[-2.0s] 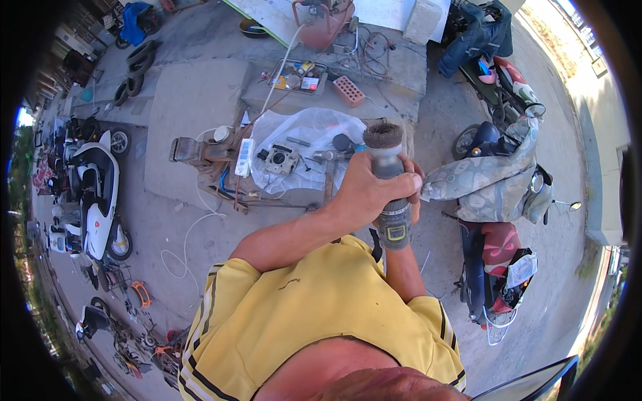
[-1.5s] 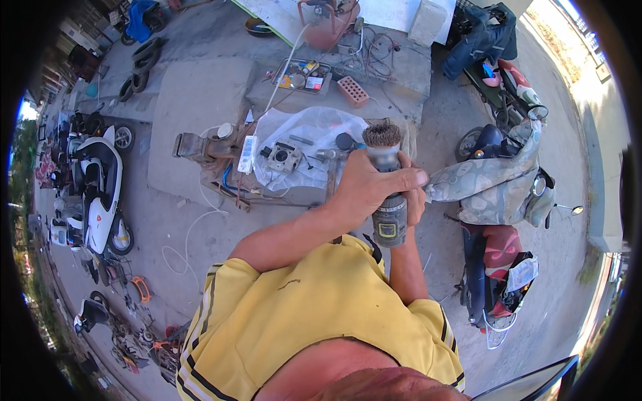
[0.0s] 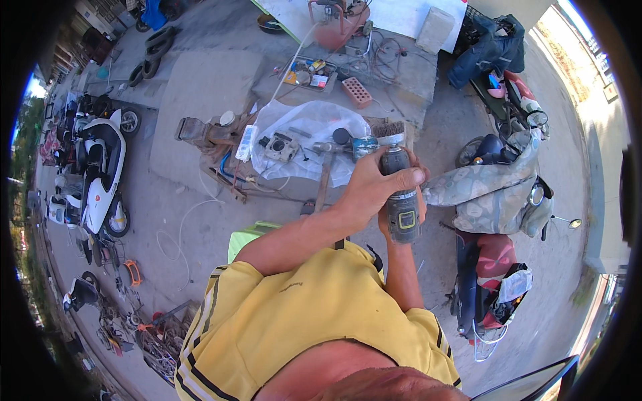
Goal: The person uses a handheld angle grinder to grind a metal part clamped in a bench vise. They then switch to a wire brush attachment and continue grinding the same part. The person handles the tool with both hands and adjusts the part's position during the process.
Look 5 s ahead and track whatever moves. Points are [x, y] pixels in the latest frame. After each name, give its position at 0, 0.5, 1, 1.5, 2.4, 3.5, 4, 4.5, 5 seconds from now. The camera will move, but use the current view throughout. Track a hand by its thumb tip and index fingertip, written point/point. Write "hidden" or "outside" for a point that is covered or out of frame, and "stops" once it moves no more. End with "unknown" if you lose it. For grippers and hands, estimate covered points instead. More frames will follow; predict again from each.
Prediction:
cordless drill with wire cup brush: [399, 188] [440, 199] [401, 189] [315, 162] [295, 144] [297, 139] [293, 136] [297, 142] [300, 141]
left hand: [418, 173]/[412, 164] [385, 186]/[390, 179] [327, 199]/[323, 189] [281, 175]/[264, 159] [286, 172]/[276, 157] [286, 167]/[275, 156] [287, 166]/[275, 153] [284, 167]/[277, 156] [285, 168]/[279, 158]
right hand: [389, 182]/[399, 171] [407, 198]/[422, 177] [377, 199]/[387, 185] [306, 178]/[308, 171] [296, 153]/[307, 151] [303, 148]/[313, 143] [299, 147]/[309, 145] [298, 154]/[308, 156] [301, 150]/[312, 148]

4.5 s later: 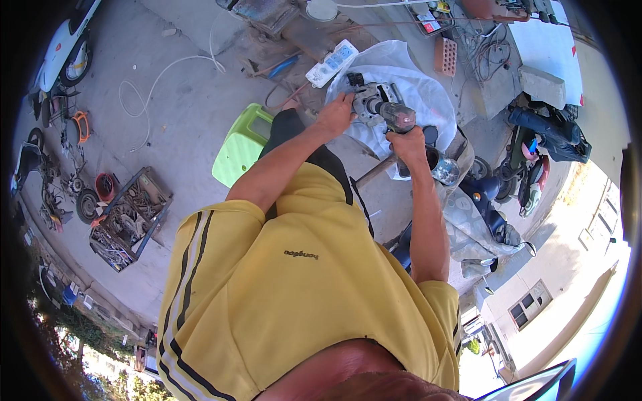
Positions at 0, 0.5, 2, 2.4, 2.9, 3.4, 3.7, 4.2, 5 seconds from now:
cordless drill with wire cup brush: [395, 116] [397, 115] [403, 136] [387, 129] [401, 127] [392, 127] [393, 127] [391, 126] [453, 138]
left hand: [354, 116]/[352, 96] [354, 117]/[351, 98] [354, 120]/[349, 100] [351, 120]/[345, 101] [353, 119]/[346, 101] [352, 120]/[345, 103] [353, 120]/[346, 102] [353, 120]/[347, 102] [327, 120]/[330, 123]
right hand: [390, 135]/[395, 139] [396, 134]/[403, 132] [393, 152]/[398, 152] [383, 148]/[389, 145] [396, 144]/[402, 145] [386, 143]/[394, 146] [386, 143]/[390, 147] [386, 143]/[393, 145] [429, 144]/[432, 135]

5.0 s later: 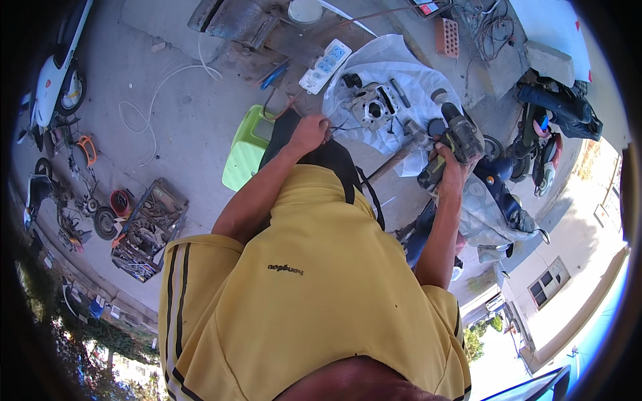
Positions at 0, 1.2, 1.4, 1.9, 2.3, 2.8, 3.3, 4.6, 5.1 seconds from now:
cordless drill with wire cup brush: [459, 135] [396, 134] [412, 133] [403, 126] [398, 127] [402, 116] [394, 121] [385, 105] [406, 116]
left hand: [328, 123]/[332, 126] [305, 120]/[310, 122] [283, 121]/[288, 125] [292, 124]/[288, 123] [318, 123]/[314, 113] [349, 129]/[340, 96] [355, 127]/[349, 94] [325, 121]/[328, 123] [330, 121]/[329, 109]
right hand: [435, 144]/[437, 133] [381, 145]/[385, 138] [394, 143]/[398, 136] [387, 139]/[389, 134] [399, 144]/[406, 136] [403, 138]/[411, 130] [397, 140]/[404, 131] [393, 126]/[402, 121] [398, 135]/[400, 136]

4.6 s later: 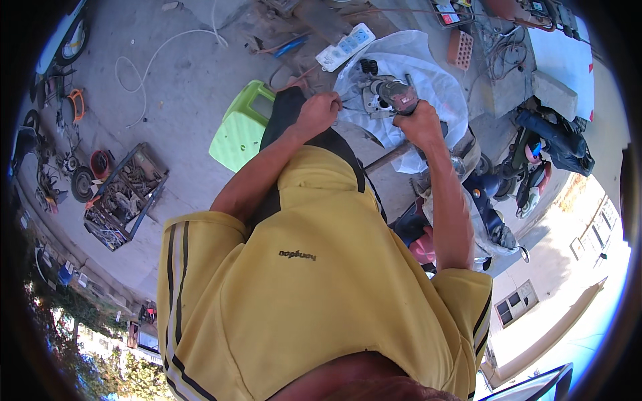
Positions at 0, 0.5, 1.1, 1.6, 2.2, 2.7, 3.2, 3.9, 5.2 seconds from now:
cordless drill with wire cup brush: [397, 97] [415, 112] [424, 121] [406, 123] [403, 120] [385, 145] [397, 130] [398, 131] [416, 132]
left hand: [333, 102]/[335, 105] [337, 103]/[339, 91] [339, 107]/[338, 88] [350, 113]/[354, 80] [355, 111]/[359, 79] [358, 115]/[363, 85] [352, 112]/[359, 85] [353, 109]/[358, 86] [355, 106]/[358, 84]
right hand: [402, 119]/[411, 117] [404, 129]/[406, 131] [403, 132]/[406, 128] [400, 140]/[405, 140] [405, 141]/[409, 131] [389, 160]/[399, 145] [382, 140]/[384, 137] [381, 137]/[387, 132] [397, 139]/[399, 131]

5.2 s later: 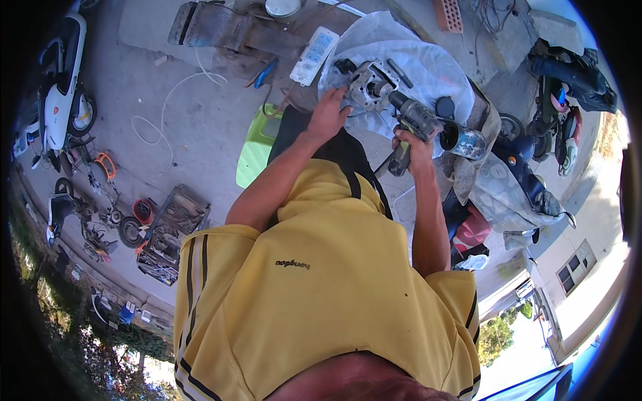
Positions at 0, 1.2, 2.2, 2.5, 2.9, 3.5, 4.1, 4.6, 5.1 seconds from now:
cordless drill with wire cup brush: [416, 118] [422, 105] [431, 103] [417, 107] [417, 95] [419, 90] [426, 106] [413, 112] [423, 118]
right hand: [398, 132]/[400, 122] [404, 123]/[408, 114] [416, 123]/[418, 114] [404, 126]/[406, 118] [411, 118]/[412, 113] [417, 112]/[418, 110] [416, 128]/[414, 118] [396, 125]/[398, 120] [407, 136]/[408, 124]

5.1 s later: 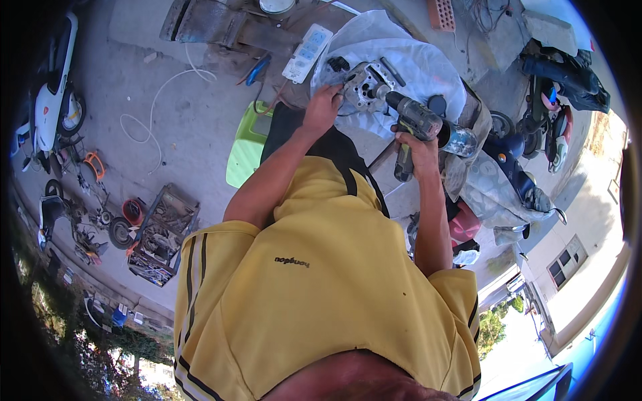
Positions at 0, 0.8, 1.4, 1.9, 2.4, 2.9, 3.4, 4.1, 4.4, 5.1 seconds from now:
cordless drill with wire cup brush: [415, 117] [393, 96] [404, 110] [393, 108] [409, 112] [387, 108] [393, 106] [428, 109] [418, 134] [398, 161]
left hand: [338, 98]/[340, 86] [341, 99]/[345, 87] [338, 98]/[342, 86] [339, 97]/[341, 88] [340, 98]/[341, 89] [340, 98]/[341, 90] [340, 98]/[342, 89] [337, 96]/[339, 86] [335, 95]/[336, 84] [351, 120]/[347, 111]
right hand: [399, 135]/[401, 123] [395, 118]/[406, 115] [390, 125]/[392, 123] [386, 127]/[395, 129] [399, 130]/[405, 130] [388, 128]/[394, 118] [389, 126]/[399, 129] [411, 127]/[411, 122] [400, 147]/[400, 140] [381, 171]/[385, 162]

